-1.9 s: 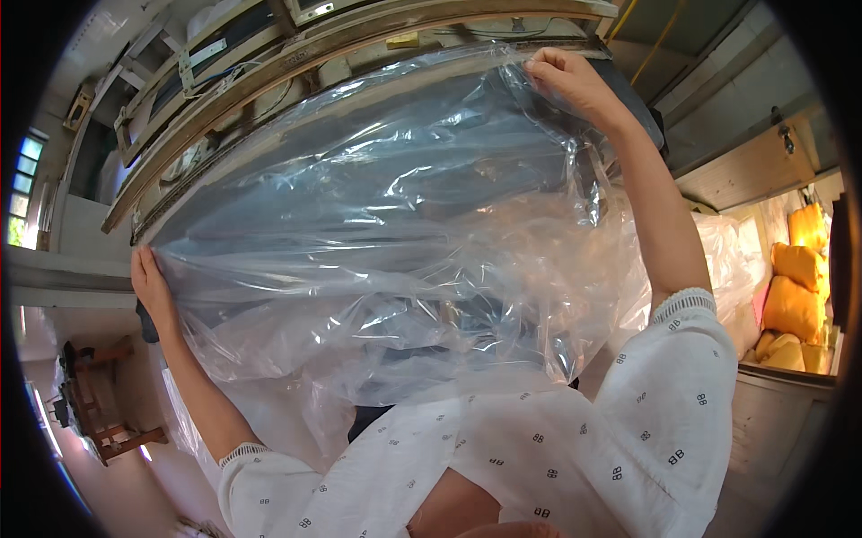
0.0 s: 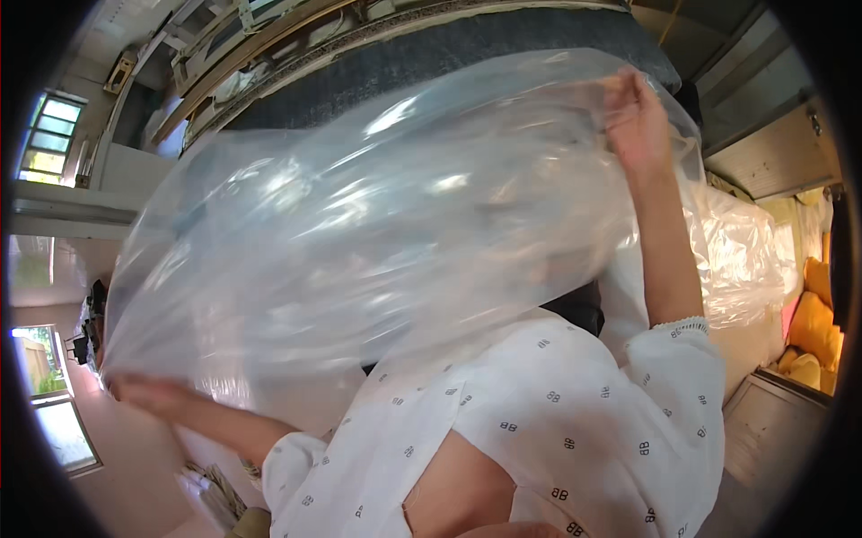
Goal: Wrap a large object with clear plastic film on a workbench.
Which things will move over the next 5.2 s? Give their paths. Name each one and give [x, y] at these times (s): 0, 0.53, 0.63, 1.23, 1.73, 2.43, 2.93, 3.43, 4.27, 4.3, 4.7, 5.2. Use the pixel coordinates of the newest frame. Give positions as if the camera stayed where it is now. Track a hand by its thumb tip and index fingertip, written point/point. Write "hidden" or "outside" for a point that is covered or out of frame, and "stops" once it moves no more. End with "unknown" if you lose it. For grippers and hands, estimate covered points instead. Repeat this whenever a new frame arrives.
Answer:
large clear plastic film: [391, 229] [495, 140] [501, 141] [430, 169] [423, 200] [478, 168] [502, 164] [492, 143] [465, 160] [465, 162] [452, 184] [426, 167]
left hand: [142, 326]/[130, 315] [236, 144]/[236, 147] [244, 149]/[243, 154] [168, 201]/[169, 206] [181, 174]/[180, 178] [187, 166]/[184, 169] [172, 190]/[170, 194] [158, 235]/[155, 240] [164, 226]/[161, 230] [163, 227]/[160, 232] [125, 267]/[127, 262] [131, 258]/[130, 253]

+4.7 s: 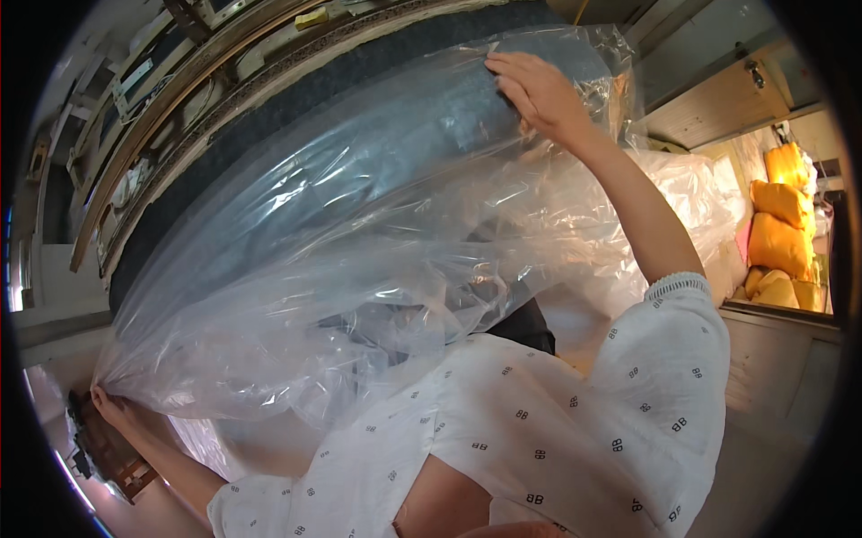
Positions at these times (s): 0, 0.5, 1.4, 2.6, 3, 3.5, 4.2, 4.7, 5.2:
large clear plastic film: [370, 249] [337, 253] [299, 230] [364, 222] [389, 210] [409, 233] [319, 235] [311, 225] [308, 220]
left hand: [95, 394]/[94, 386] [97, 386]/[94, 378] [109, 250]/[112, 254] [91, 337]/[84, 336] [209, 212]/[206, 212] [181, 390]/[168, 386] [129, 258]/[129, 257] [126, 215]/[127, 222] [123, 225]/[124, 232]
right hand: [502, 83]/[492, 62] outside outside [504, 70]/[514, 39] [525, 43]/[542, 25] [496, 52]/[495, 41] outside outside outside

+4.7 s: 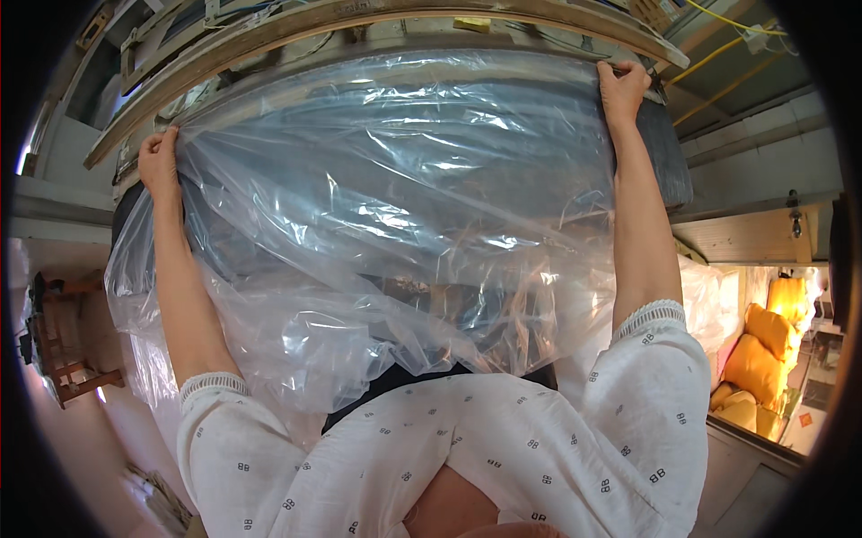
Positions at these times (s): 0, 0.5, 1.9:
large clear plastic film: [384, 229] [386, 224] [336, 245]
left hand: [171, 127]/[169, 135] [164, 137]/[161, 145] [212, 296]/[206, 288]
right hand: [603, 64]/[616, 66] [621, 61]/[629, 74] [615, 119]/[612, 95]

